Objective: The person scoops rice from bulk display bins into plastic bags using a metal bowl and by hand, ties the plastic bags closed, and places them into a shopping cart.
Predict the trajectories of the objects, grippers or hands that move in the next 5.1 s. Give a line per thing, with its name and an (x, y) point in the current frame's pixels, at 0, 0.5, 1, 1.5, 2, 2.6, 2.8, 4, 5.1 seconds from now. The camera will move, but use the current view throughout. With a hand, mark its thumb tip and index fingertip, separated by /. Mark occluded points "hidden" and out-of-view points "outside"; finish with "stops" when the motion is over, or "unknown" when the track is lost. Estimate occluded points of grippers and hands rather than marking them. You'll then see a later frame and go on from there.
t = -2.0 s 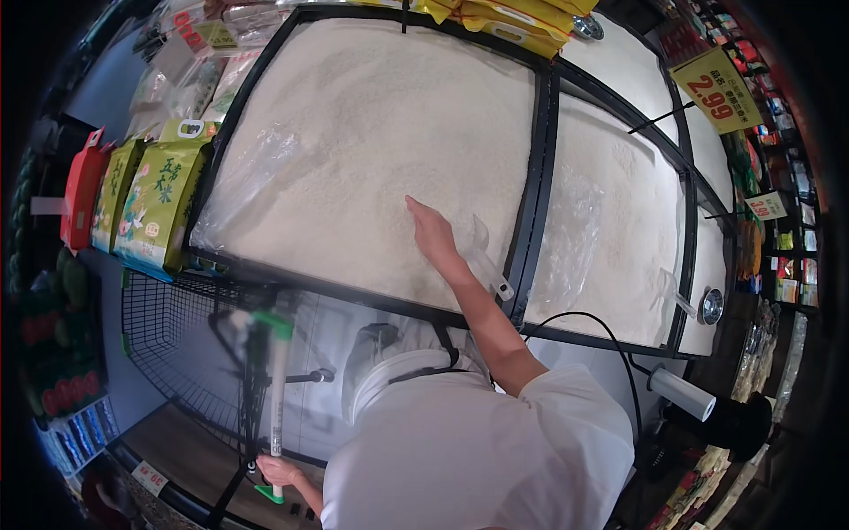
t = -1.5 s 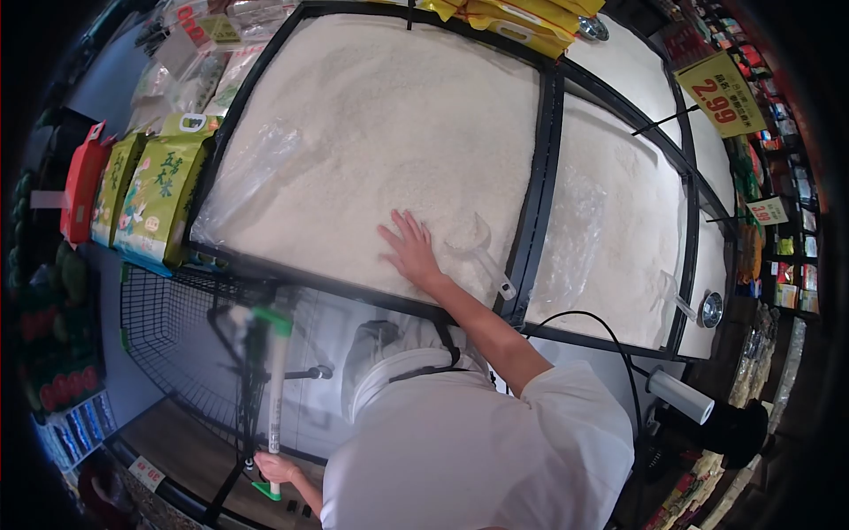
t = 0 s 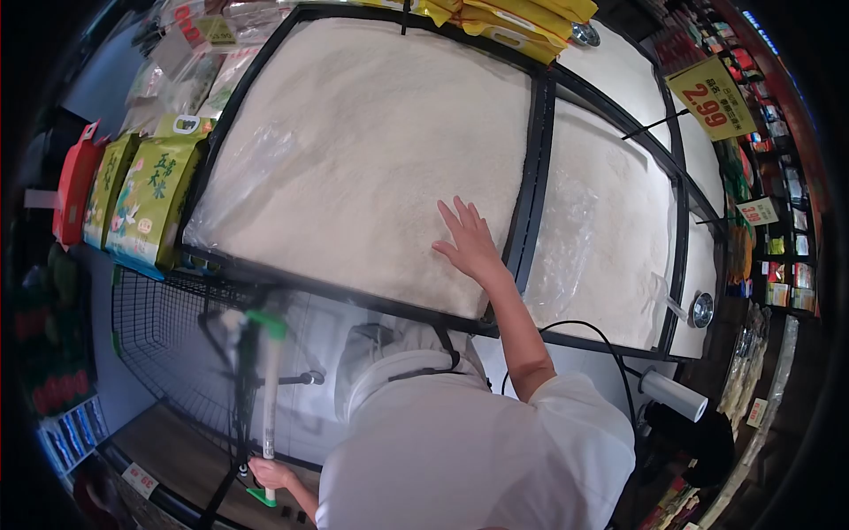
clear plastic scoop: (471, 249) (470, 249) (457, 239) (447, 212) (450, 196) (456, 192) (457, 194) (433, 184) (458, 165)
right hand: (441, 243)/(443, 204) (469, 262)/(488, 232) (454, 262)/(477, 242) (455, 250)/(480, 219) (458, 242)/(487, 203) (463, 237)/(493, 196) (464, 238)/(491, 196) (444, 224)/(462, 202) (469, 217)/(486, 181)

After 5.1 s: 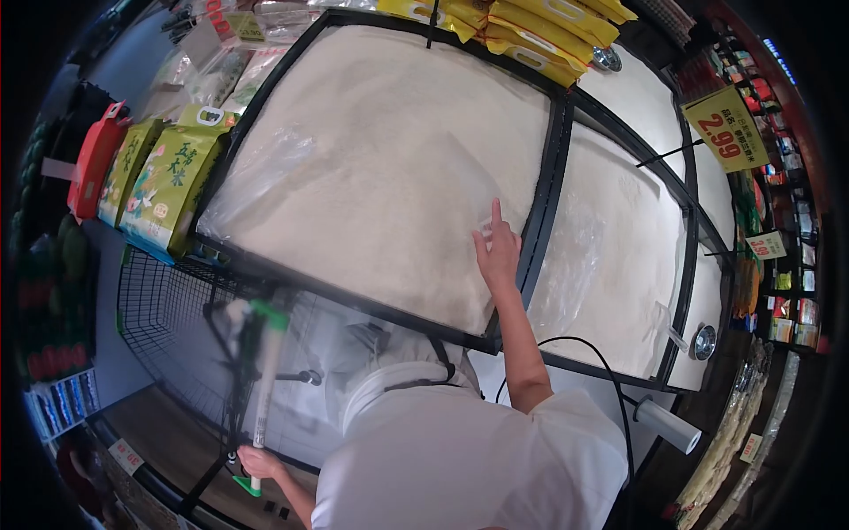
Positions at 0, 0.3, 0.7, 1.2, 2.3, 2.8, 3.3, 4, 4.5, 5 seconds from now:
clear plastic scoop: (470, 183) (472, 199) (463, 219) (398, 195) (432, 191) (443, 188) (430, 212) (419, 159) (504, 198) (468, 216)
clear plastic bag: (260, 179) (260, 179) (260, 179) (260, 179) (275, 162) (328, 162) (352, 163) (368, 148) (375, 149) (381, 147)
wire shopping cart with green trim: (196, 338) (198, 340) (194, 336) (183, 327) stops
left hand: (242, 447)/(243, 449) (242, 447)/(243, 449) (240, 443)/(249, 443) (240, 270)/(219, 249) (275, 134)/(276, 139) (370, 182)/(383, 174) (376, 204)/(410, 173) (367, 202)/(385, 133) (365, 188)/(380, 120) (383, 182)/(389, 120)
right hand: (477, 234)/(496, 200) (476, 243)/(502, 207) (479, 261)/(497, 220) (408, 226)/(430, 205) (433, 233)/(455, 220) (448, 243)/(466, 222) (437, 265)/(449, 236) (444, 222)/(442, 172) (529, 268)/(546, 221) (472, 244)/(485, 226)

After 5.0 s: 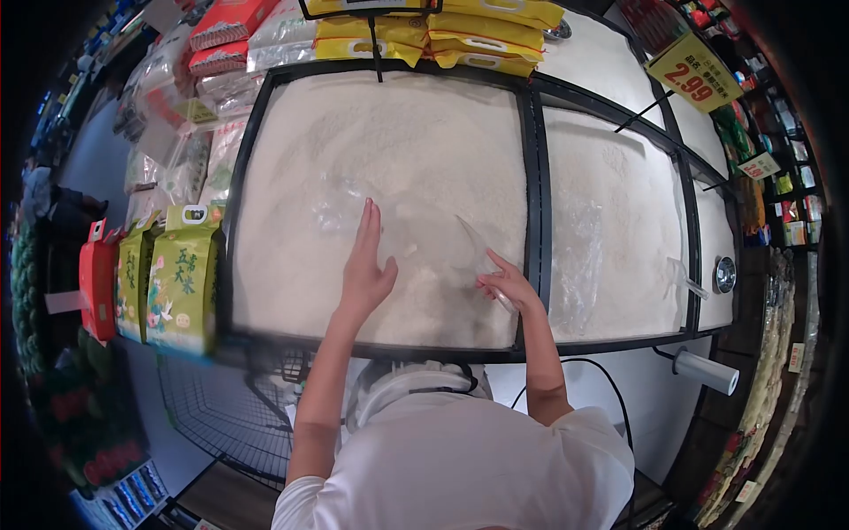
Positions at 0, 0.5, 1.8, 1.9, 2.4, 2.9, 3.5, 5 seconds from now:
clear plastic scoop: (471, 254) (502, 250) (416, 235) (453, 254) (494, 318) stops
clear plastic bag: (371, 217) (377, 218) (344, 236) (347, 238) (347, 235) (355, 238) (352, 239) (474, 205)
left hand: (386, 259)/(372, 202) (392, 259)/(382, 201) (315, 270)/(286, 214) (315, 271)/(286, 214) (319, 263)/(293, 209) (326, 255)/(283, 215) (306, 239)/(306, 231) (421, 283)/(351, 237)
right hand: (481, 277)/(488, 252) (531, 296)/(533, 266) (460, 287)/(447, 232) (497, 306)/(488, 252) (509, 336)/(506, 300) (448, 281)/(442, 262) (386, 206)/(387, 199) (405, 182)/(386, 207)

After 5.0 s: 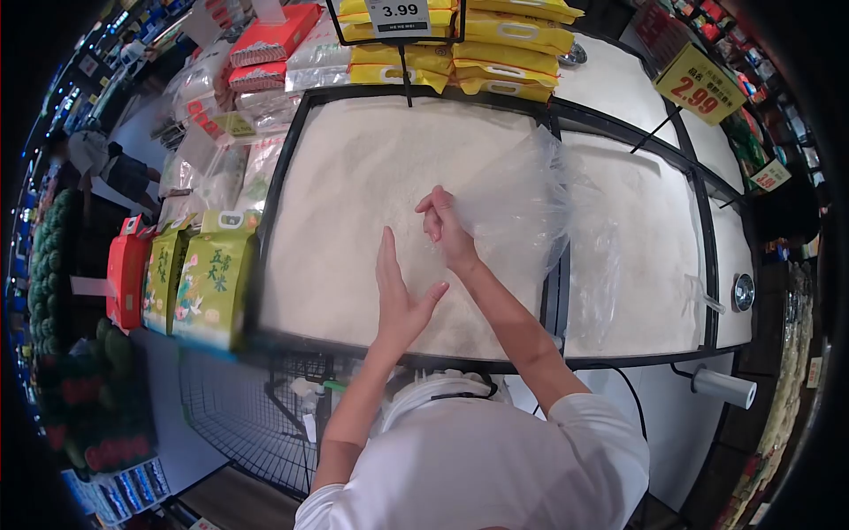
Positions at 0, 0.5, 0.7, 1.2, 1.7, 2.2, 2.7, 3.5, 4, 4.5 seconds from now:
clear plastic bag: (494, 212) (400, 251) (405, 246) (418, 265) (417, 261) (420, 272) (407, 289) (427, 277) (426, 288) (420, 297)
left hand: (445, 280)/(385, 232) (411, 262)/(399, 239) (406, 263)/(412, 259) (381, 247)/(390, 235) (426, 277)/(414, 250) (419, 265)/(408, 268) (404, 262)/(406, 263) (428, 269)/(427, 260) (425, 286)/(420, 271) (415, 291)/(416, 273)
right hand: (433, 188)/(416, 212) (394, 211)/(382, 237) (409, 187)/(405, 210) (410, 266)/(412, 250) (415, 260)/(417, 254) (419, 270)/(420, 263) (421, 288)/(413, 273) (430, 265)/(438, 255) (427, 273)/(430, 261) (427, 290)/(425, 278)

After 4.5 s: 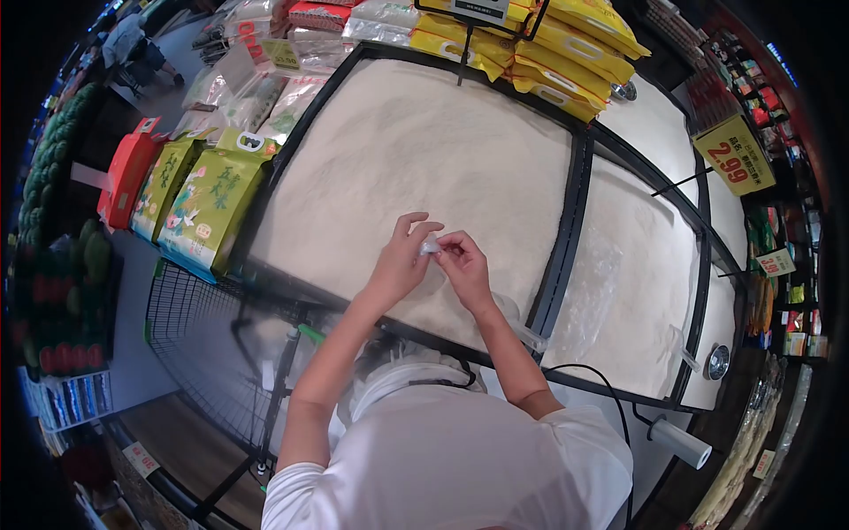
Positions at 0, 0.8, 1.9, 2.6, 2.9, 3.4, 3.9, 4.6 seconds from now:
clear plastic bag: (428, 258) (411, 291) (218, 386) (242, 374) (246, 370) (230, 375) stops
wire shopping cart with green trim: (225, 351) (225, 351) (201, 370) (200, 357) (202, 359) (206, 367) (217, 355) (206, 351)
left hand: (426, 250)/(433, 232) (404, 273)/(406, 260) (213, 383)/(210, 380) (246, 378)/(241, 375) (251, 382)/(249, 379) (227, 431)/(222, 424) (259, 447)/(244, 444) (235, 453)/(219, 445)
right hand: (437, 253)/(438, 241) (444, 224)/(401, 198) (279, 356)/(283, 338) (297, 352)/(288, 338) (298, 352)/(287, 337) (278, 341)/(274, 324) (273, 340)/(271, 329) (251, 371)/(251, 361)

